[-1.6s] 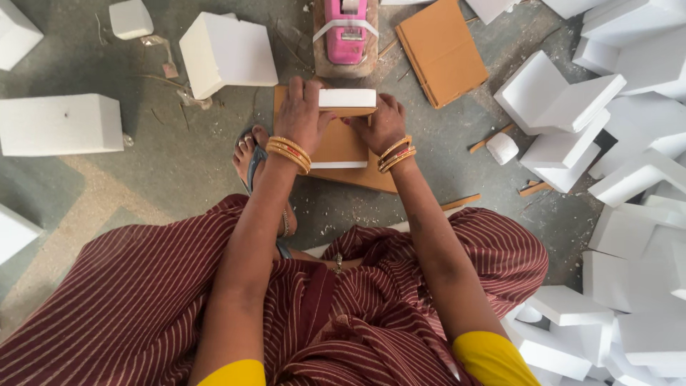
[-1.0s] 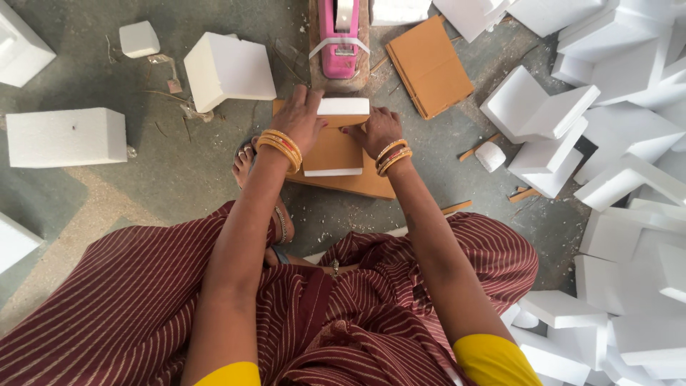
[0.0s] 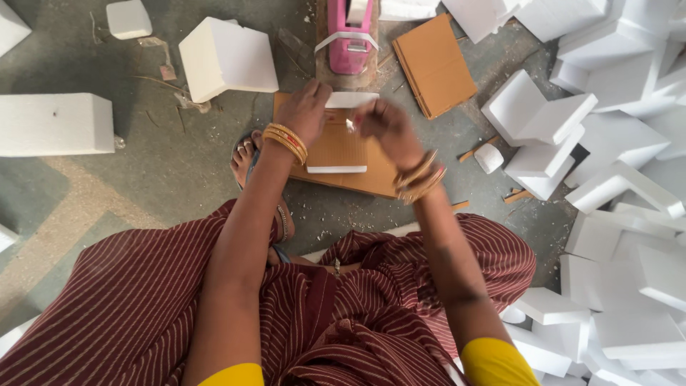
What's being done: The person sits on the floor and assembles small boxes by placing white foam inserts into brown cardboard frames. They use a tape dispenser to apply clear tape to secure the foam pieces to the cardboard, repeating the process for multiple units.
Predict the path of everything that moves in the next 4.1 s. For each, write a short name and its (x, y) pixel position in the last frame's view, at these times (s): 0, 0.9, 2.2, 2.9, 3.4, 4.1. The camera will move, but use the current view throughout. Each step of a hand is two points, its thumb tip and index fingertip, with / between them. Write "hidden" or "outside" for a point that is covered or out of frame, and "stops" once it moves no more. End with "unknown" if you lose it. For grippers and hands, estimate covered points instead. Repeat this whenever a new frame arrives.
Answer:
white foam corner piece lined with brown cardboard: (339, 133) (345, 134) (323, 142) (334, 139) (327, 152) (324, 119)
left hand: (327, 117)/(325, 97) (332, 115)/(332, 91) (310, 111)/(323, 85) (322, 131)/(327, 109) (309, 144)/(306, 117) (295, 118)/(278, 95)
right hand: (365, 120)/(361, 116) (348, 125)/(367, 102) (329, 65)/(338, 36) (334, 105)/(333, 70) (371, 123)/(376, 108) (353, 140)/(360, 117)

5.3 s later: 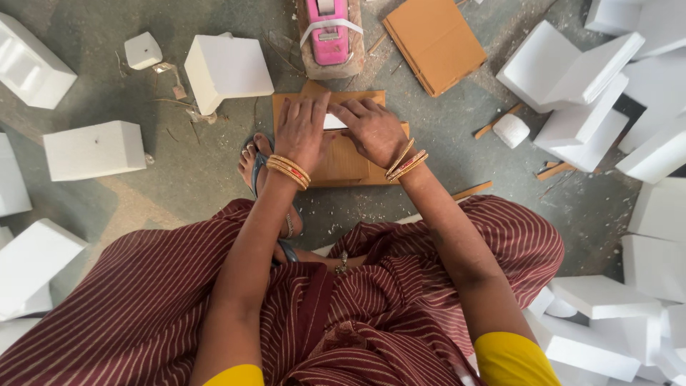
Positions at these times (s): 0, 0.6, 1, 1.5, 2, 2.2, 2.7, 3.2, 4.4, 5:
white foam corner piece lined with brown cardboard: (337, 142) (345, 140) (349, 131) (349, 132) (351, 135) (350, 134) (355, 131) (352, 132) (353, 140) (354, 141)
strip of clear tape: hidden (340, 29) (358, 117) (353, 119) (350, 122) (355, 123) (355, 118) (351, 125) hidden hidden
left hand: (333, 135)/(325, 92) (341, 128)/(331, 106) (346, 114)/(335, 89) (344, 117)/(338, 89) (342, 112)/(347, 87) (349, 118)/(344, 87) (346, 109)/(346, 79) (345, 117)/(343, 88) (347, 127)/(335, 98) (350, 131)/(340, 103)
right hand: (345, 137)/(330, 107) (341, 20)/(346, 29) (359, 135)/(359, 128) (355, 123)/(359, 124) (355, 138)/(354, 136) (356, 138)/(355, 137) (356, 137)/(357, 134) (356, 119)/(359, 130) (393, 101)/(398, 70) (351, 73)/(370, 33)

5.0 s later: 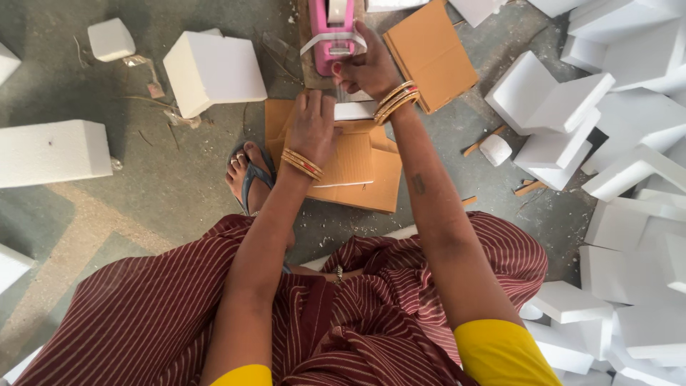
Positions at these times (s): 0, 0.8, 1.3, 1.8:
white foam corner piece lined with brown cardboard: (345, 144) (347, 159) (348, 161) (348, 168)
left hand: (340, 132)/(332, 103) (343, 146)/(335, 128) (344, 146)/(335, 124) (342, 153)/(339, 129)
right hand: (342, 69)/(362, 25) (343, 109)/(351, 70) (348, 128)/(358, 86) (356, 127)/(363, 111)

